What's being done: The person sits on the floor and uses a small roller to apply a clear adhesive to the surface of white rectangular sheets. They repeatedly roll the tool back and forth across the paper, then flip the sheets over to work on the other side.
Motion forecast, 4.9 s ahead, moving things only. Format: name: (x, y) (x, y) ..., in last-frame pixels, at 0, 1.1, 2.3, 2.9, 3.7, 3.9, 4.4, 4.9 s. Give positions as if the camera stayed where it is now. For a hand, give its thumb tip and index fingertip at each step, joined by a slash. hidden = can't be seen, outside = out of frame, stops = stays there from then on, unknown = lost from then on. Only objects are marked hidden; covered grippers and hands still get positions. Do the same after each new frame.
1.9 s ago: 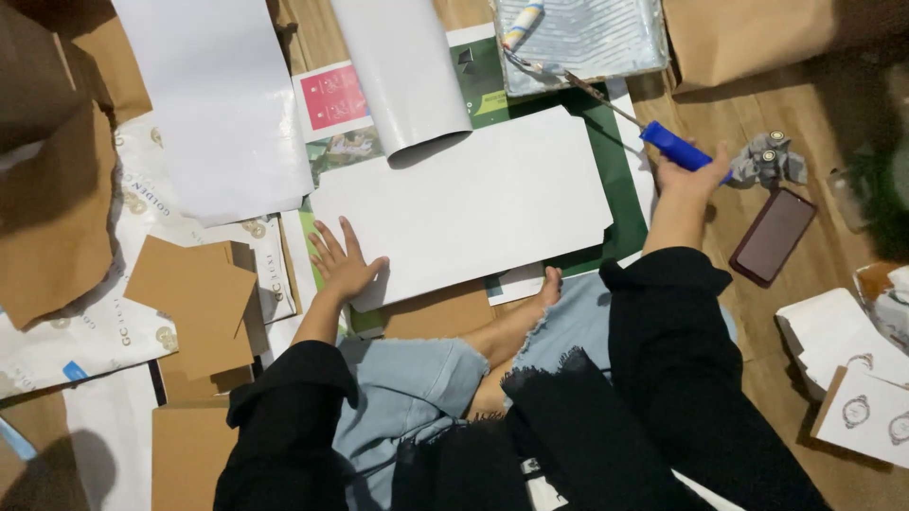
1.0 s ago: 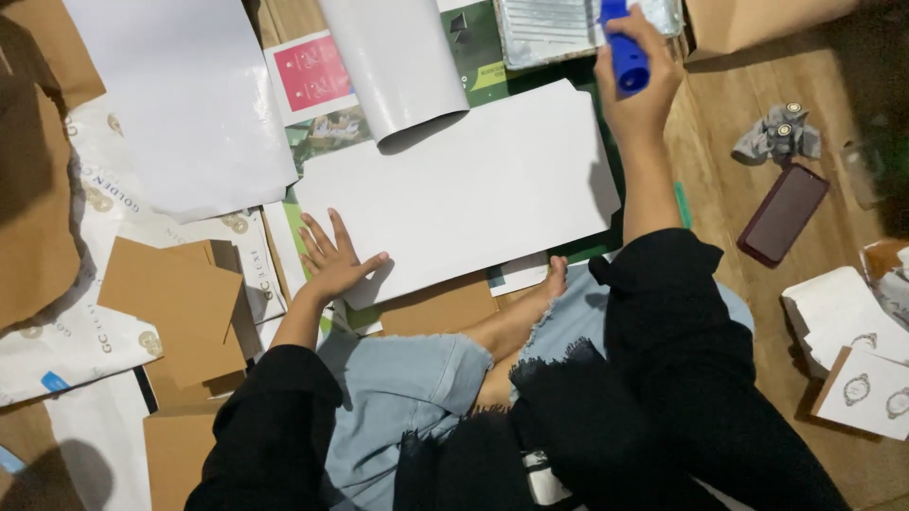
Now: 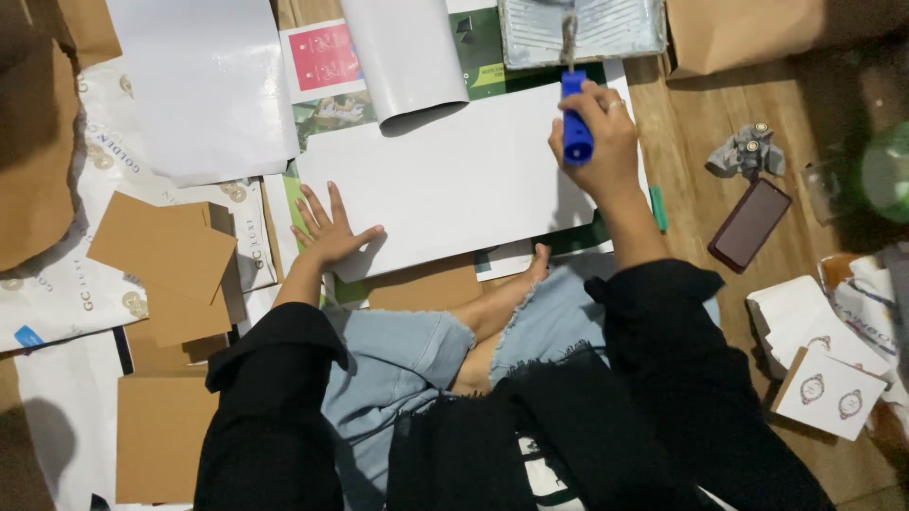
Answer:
small paint roller with blue handle: (574, 94) (552, 98) (637, 85) (631, 69) (583, 64) (630, 59) (683, 107) (662, 123)
curled glossy white sheet: (406, 57) (406, 57) (414, 50) (379, 24) (368, 65) stops
left hand: (385, 227)/(332, 183) (386, 229)/(331, 183) (377, 123)/(390, 136) (305, 81)/(323, 105) (350, 264)/(317, 204) (330, 259)/(318, 204) (314, 246)/(323, 206) (326, 252)/(319, 202)
right hand: (560, 124)/(567, 113) (530, 157)/(538, 121) (622, 117)/(629, 95) (608, 96)/(620, 77) (567, 92)/(570, 74) (610, 82)/(619, 63) (735, 36)/(720, 72) (687, 60)/(690, 97)

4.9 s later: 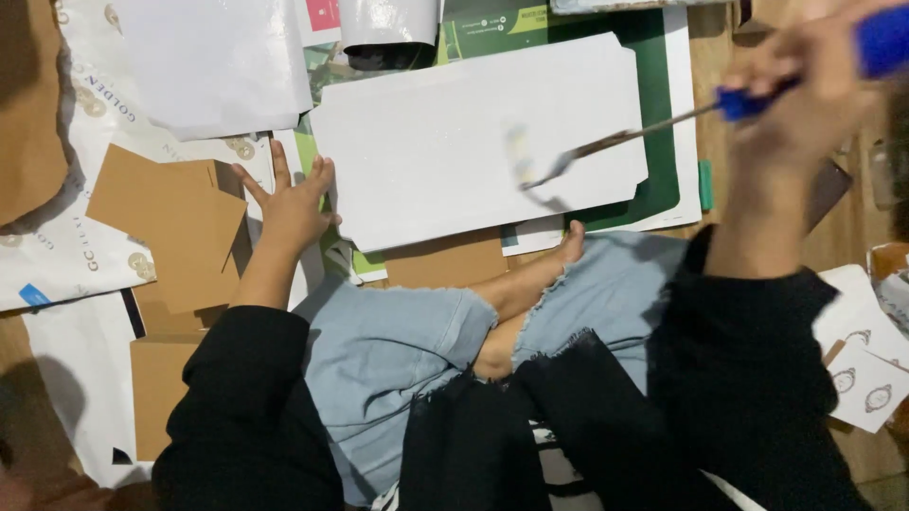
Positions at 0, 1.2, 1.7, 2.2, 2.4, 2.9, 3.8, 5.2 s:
small paint roller with blue handle: (741, 102) (579, 23) (691, 66) (818, 115) (759, 159) (859, 187) outside (881, 140)
left hand: (340, 223)/(332, 168) (338, 224)/(310, 150) (330, 218)/(308, 142) (321, 218)/(305, 144) (310, 222)/(307, 143) (325, 220)/(308, 146) (326, 214)/(306, 142) (327, 213)/(307, 141)
right hand: (788, 25)/(783, 73) outside unknown

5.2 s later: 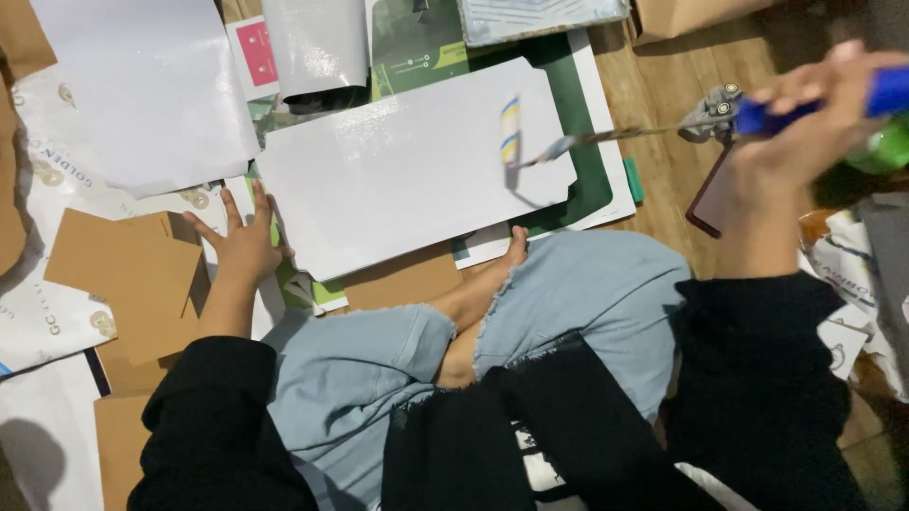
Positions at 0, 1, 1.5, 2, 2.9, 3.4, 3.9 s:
small paint roller with blue handle: (756, 118) (526, 181) (594, 192) (564, 203) (341, 180) (343, 132) (441, 95)
left hand: (289, 250)/(262, 185) (279, 250)/(283, 195) (215, 234)/(187, 190) (208, 227)/(164, 189) (193, 208)/(161, 179) (194, 211)/(169, 185) (221, 217)/(207, 192)
right hand: (841, 56)/(834, 81) (555, 118)/(562, 137) (627, 132)/(641, 156) (592, 147)/(604, 169) (338, 116)/(359, 135) (348, 69)/(374, 83) (467, 34)/(471, 52)

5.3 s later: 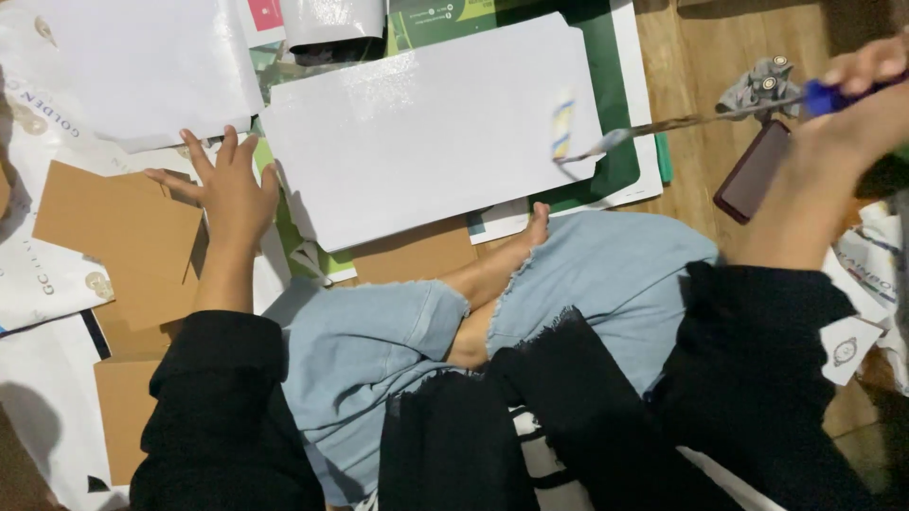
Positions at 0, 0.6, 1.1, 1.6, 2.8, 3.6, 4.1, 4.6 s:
small paint roller with blue handle: (824, 97) (825, 171) (814, 170) (656, 145) (814, 106) (855, 17) outside (737, 64)
left hand: (264, 165)/(256, 139) (241, 174)/(228, 149) (221, 175)/(190, 147) (177, 155)/(148, 137) (183, 146)/(157, 120) (242, 157)/(252, 171) (264, 158)/(259, 162) (279, 148)/(267, 136)
right hand: outside/(892, 67) (874, 75)/(861, 118) (861, 86)/(865, 116) (716, 39)/(724, 68) outside/(902, 58) outside outside (774, 46)/(725, 70)

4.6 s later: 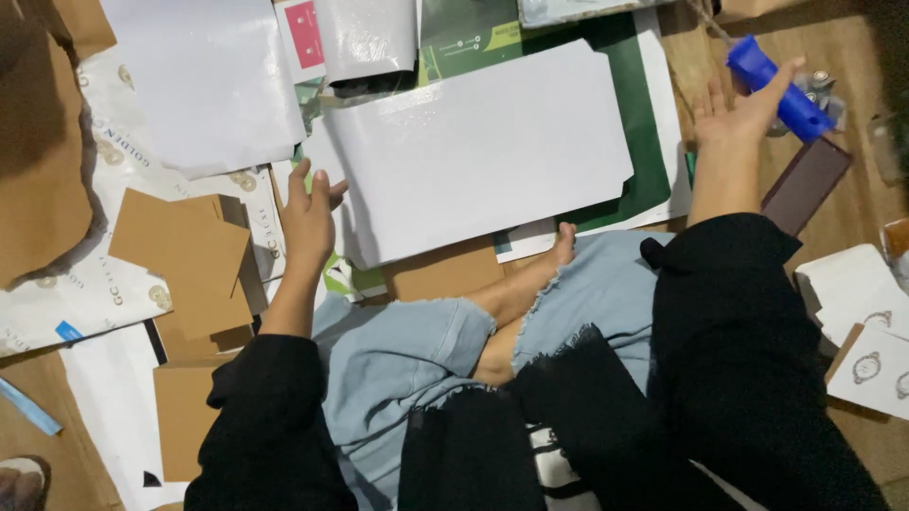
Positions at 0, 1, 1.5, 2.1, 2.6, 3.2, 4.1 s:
small paint roller with blue handle: (753, 64) (753, 64) (753, 64) (753, 64) (753, 64) (753, 64) outside
left hand: (316, 175)/(305, 164) (338, 213)/(336, 164) (317, 217)/(310, 181) (341, 219)/(327, 173) (319, 225)/(311, 198) (305, 221)/(299, 200) (313, 216)/(303, 190)
right hand: (801, 65)/(754, 88) (655, 108)/(650, 115) (627, 117)/(627, 119) (618, 117)/(621, 119) (623, 112)/(624, 110) (769, 114)/(738, 131) outside

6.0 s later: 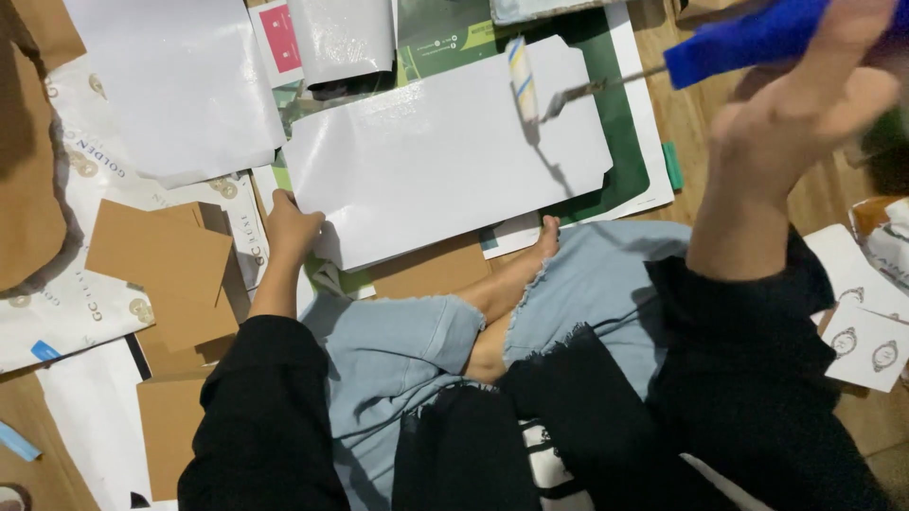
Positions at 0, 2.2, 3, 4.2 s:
small paint roller with blue handle: (689, 64) (751, 68) (684, 131) (632, 60)
left hand: (314, 217)/(297, 205) (316, 214)/(296, 203) (312, 215)/(290, 193) (278, 208)/(287, 195)
right hand: (840, 14)/(861, 2) (761, 22)/(786, 38) (724, 78)/(752, 81) (588, 54)/(587, 76)

